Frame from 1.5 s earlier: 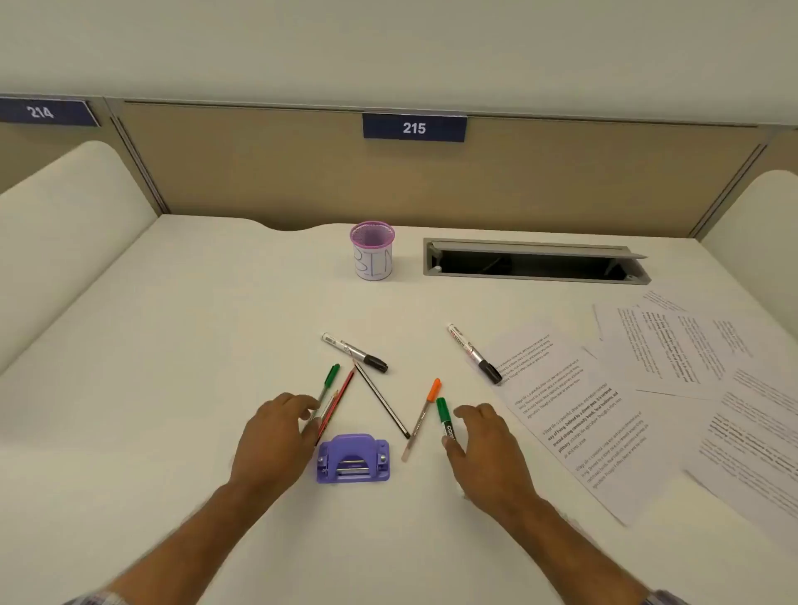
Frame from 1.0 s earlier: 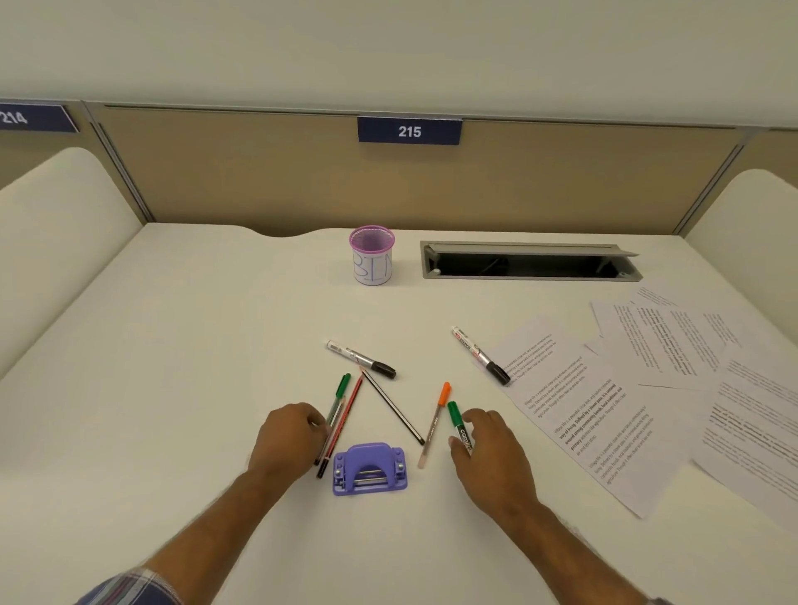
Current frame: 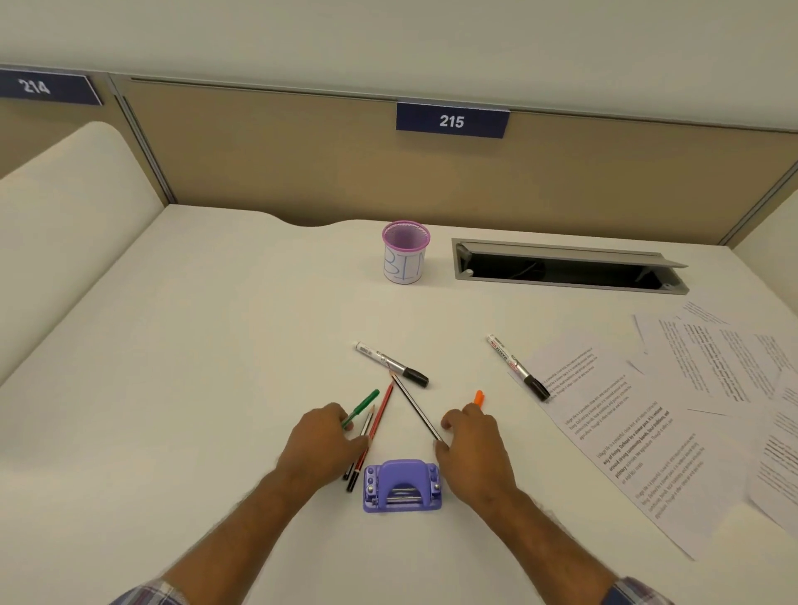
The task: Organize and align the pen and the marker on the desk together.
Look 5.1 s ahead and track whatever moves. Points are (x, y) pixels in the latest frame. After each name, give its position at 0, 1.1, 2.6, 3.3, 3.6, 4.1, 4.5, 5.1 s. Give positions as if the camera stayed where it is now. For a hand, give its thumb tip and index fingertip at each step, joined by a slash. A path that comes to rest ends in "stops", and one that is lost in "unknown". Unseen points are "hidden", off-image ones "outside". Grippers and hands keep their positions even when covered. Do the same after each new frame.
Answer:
green-capped pen: (347, 419) (360, 425) (371, 378) (373, 384) (373, 389) (349, 388) (272, 413) (236, 423)
red pencil: (372, 435) (379, 434) (374, 382) (376, 389) (376, 394) (353, 393) (276, 412) (246, 412)
long black striped pencil: (418, 409) (442, 406) (388, 367) (387, 385) (387, 387) (356, 389) (285, 395) (261, 380)
orange-capped pen: (474, 412) (456, 419) (403, 402) (420, 388) (407, 395) (363, 401) (290, 405) (268, 384)
left hand: (364, 432)/(350, 427) (381, 439)/(357, 434) (403, 360)/(400, 381) (395, 368)/(404, 365) (392, 368)/(402, 364) (369, 378)/(373, 377) (297, 398)/(299, 402) (273, 386)/(259, 367)
right hand: (435, 427)/(440, 416) (449, 442)/(454, 421) (399, 405)/(395, 379) (413, 373)/(402, 367) (399, 365)/(384, 355) (376, 382)/(363, 375) (304, 402)/(304, 384) (276, 400)/(264, 384)

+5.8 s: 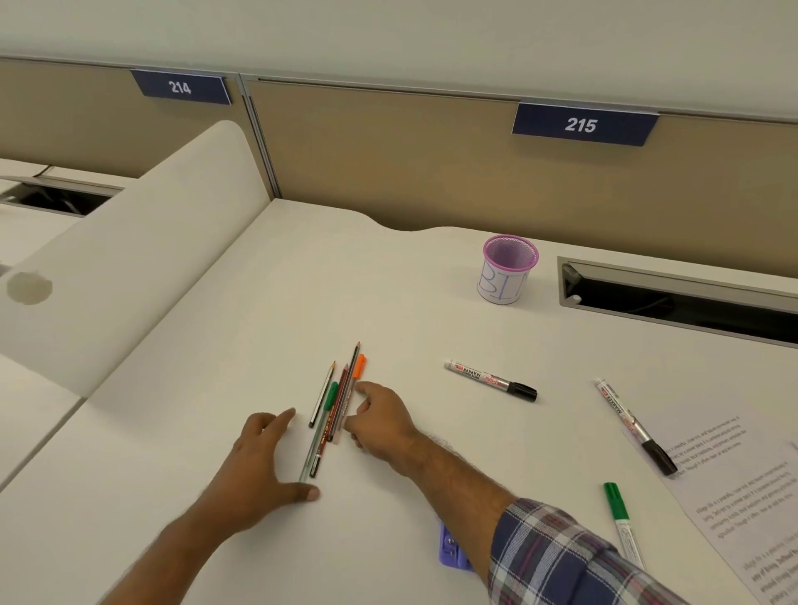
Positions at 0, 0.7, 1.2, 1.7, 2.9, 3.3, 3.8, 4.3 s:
green-capped pen: (318, 433) (327, 389) (327, 387) (329, 380) stops
red pencil: (330, 420) (335, 392) (333, 387) (335, 380) (340, 375) stops
long black striped pencil: (344, 392) (342, 390) (337, 386) (341, 379) stops
orange-capped pen: (349, 398) (347, 398) (343, 394) (346, 386) (353, 382) stops
black-capped marker: (491, 380) (491, 380) (491, 380) (491, 380) (491, 380) (491, 380) (489, 398) (496, 387)
green-capped marker: (626, 534) (626, 534) (626, 534) (626, 534) (626, 534) (628, 542) (631, 551) (602, 474)
left hand: (321, 492)/(292, 405) (320, 445)/(318, 395) (317, 437)/(318, 396) (326, 432)/(323, 385) (357, 406)/(343, 373) (464, 406)/(468, 389) (491, 399)/(492, 387) (502, 404)/(516, 392)
right hand: (345, 421)/(356, 384) (352, 426)/(350, 396) (341, 429)/(342, 394) (343, 423)/(352, 390) (402, 406)/(392, 387) (542, 428)/(539, 416) (609, 500)/(617, 478) (595, 435)/(601, 406)

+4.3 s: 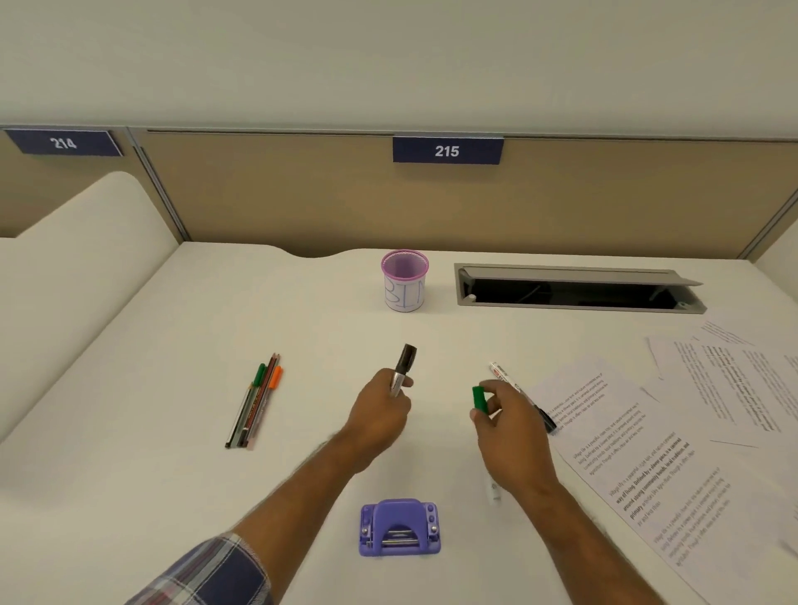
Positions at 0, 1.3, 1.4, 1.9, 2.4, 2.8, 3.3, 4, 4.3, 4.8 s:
black-capped marker: (397, 383) (381, 402) (379, 400) (393, 400) (289, 406) (203, 404) (221, 403) (224, 406) (226, 402) (228, 401)
black-capped marker: (521, 395) (494, 375) (476, 374) (419, 397) (298, 412) (210, 403) (229, 403) (234, 407) (237, 403) (239, 401)
green-capped marker: (486, 439) (390, 396) (388, 394) (398, 385) (282, 397) (197, 402) (220, 390) (213, 401) stops
left hand: (401, 396)/(412, 384) (406, 370)/(396, 410) (401, 364)/(401, 405) (415, 361)/(432, 386) (318, 392)/(309, 392) (215, 406)/(205, 405) (236, 408)/(217, 383) (220, 457)/(212, 401) (218, 455)/(214, 405) (215, 448)/(210, 406)
right hand: (476, 407)/(480, 381) (489, 367)/(495, 364) (467, 359)/(476, 362) (415, 355)/(414, 359) (343, 389)/(338, 394) (276, 421)/(293, 400) (258, 446)/(277, 415) (234, 458)/(257, 404) (220, 460)/(255, 397) (229, 438)/(255, 398)

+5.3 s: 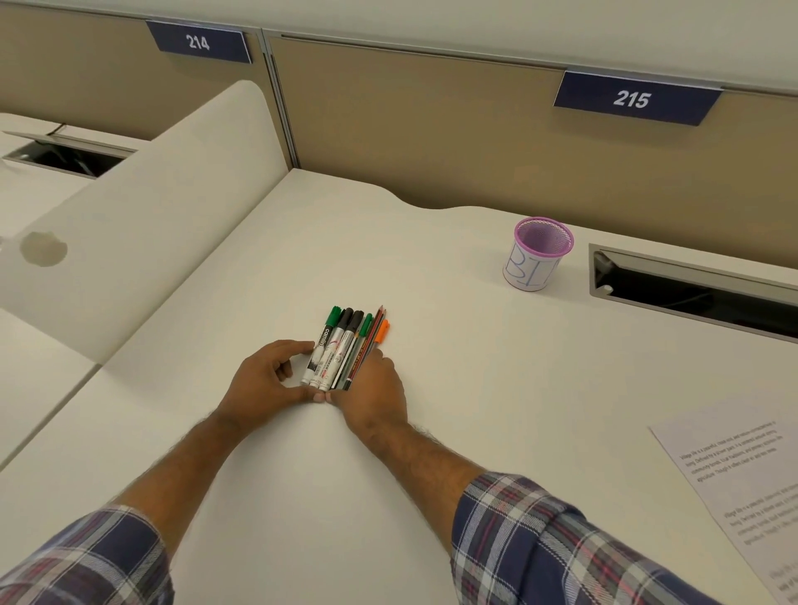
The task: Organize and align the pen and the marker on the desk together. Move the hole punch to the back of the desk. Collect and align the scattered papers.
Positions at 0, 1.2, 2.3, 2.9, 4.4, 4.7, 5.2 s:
purple hole punch: hidden (500, 529) (594, 448) (654, 356) (653, 318) stops
printed paper sheets: (748, 496) (748, 496) (748, 496) (748, 496) (748, 496) (769, 546) (738, 557)
left hand: (325, 399)/(317, 349) (506, 564)/(496, 510) (582, 468)/(574, 416) (642, 358)/(615, 342) (657, 393)/(620, 361) (686, 472)/(645, 421) (760, 577)/(685, 497)
right hand: (327, 390)/(362, 356) (533, 554)/(541, 497) (620, 486)/(633, 479) (682, 370)/(689, 364) (727, 395)/(741, 373) (793, 509)/outside (738, 578)/(751, 537)

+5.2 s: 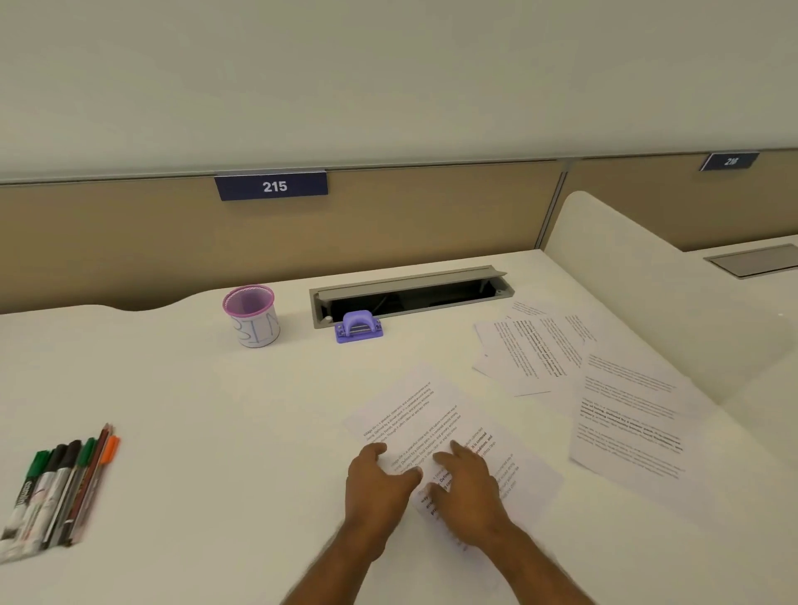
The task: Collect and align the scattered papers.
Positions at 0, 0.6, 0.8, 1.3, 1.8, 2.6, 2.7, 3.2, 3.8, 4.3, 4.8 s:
printed paper sheets: (455, 462) (450, 480) (448, 481) (458, 488) (475, 438) (589, 407) (593, 410) (590, 428) (585, 429) (546, 438) (530, 425)
printed paper sheet: (638, 424) (638, 424) (638, 424) (638, 424) (638, 424) (638, 424) (647, 405) (619, 397) (557, 437) (514, 446) (494, 434)
left hand: (420, 468)/(385, 443) (419, 481)/(413, 490) (423, 466)/(418, 472) (430, 462)/(411, 465) (452, 441)/(396, 446) (557, 406)/(564, 404) (565, 411)/(571, 408) (563, 426)/(560, 416) (566, 427)/(540, 397) (530, 421)/(530, 409) (517, 423)/(506, 412)
right hand: (428, 477)/(435, 445) (452, 488)/(441, 456) (456, 476)/(453, 450) (479, 487)/(505, 448) (514, 434)/(517, 423) (637, 434)/(640, 432) (643, 442)/(645, 435) (635, 431)/(652, 428) (612, 424)/(632, 409) (565, 426)/(582, 404) (555, 412)/(551, 393)

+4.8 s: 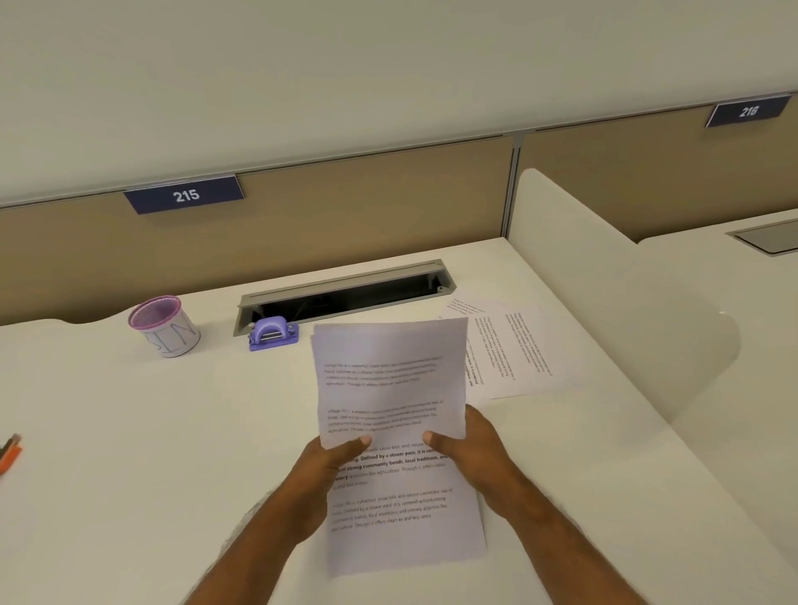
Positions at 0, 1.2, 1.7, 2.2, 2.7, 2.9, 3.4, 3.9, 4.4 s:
printed paper sheets: (397, 447) (315, 471) (305, 486) (298, 500) (278, 556) (274, 580) (253, 584) (262, 578) (264, 469)
printed paper sheet: (399, 449) (318, 474) (312, 488) (306, 502) (290, 558) (285, 582) (263, 588) (272, 581) (278, 467)
printed paper sheet: (501, 349) (451, 377) (426, 401) (325, 421) (245, 476) (244, 482) (246, 479) (270, 482) (213, 469)
printed paper sheet: (465, 307) (465, 307) (465, 307) (465, 307) (465, 307) (465, 307) (423, 406) (357, 426) (323, 404)
left hand: (372, 445)/(375, 431) (277, 470)/(281, 456) (264, 481)/(274, 465) (251, 483)/(266, 475) (261, 474)/(270, 472) (265, 483)/(269, 472) (255, 478)/(260, 470) (271, 479)/(276, 463) (239, 477)/(257, 455)
right hand: (421, 433)/(429, 410) (393, 449)/(434, 417) (416, 439)/(418, 416) (380, 453)/(358, 443) (361, 494)/(331, 470) (348, 495)/(338, 471) (387, 455)/(463, 416) (357, 485)/(395, 425) (323, 444)/(333, 418)

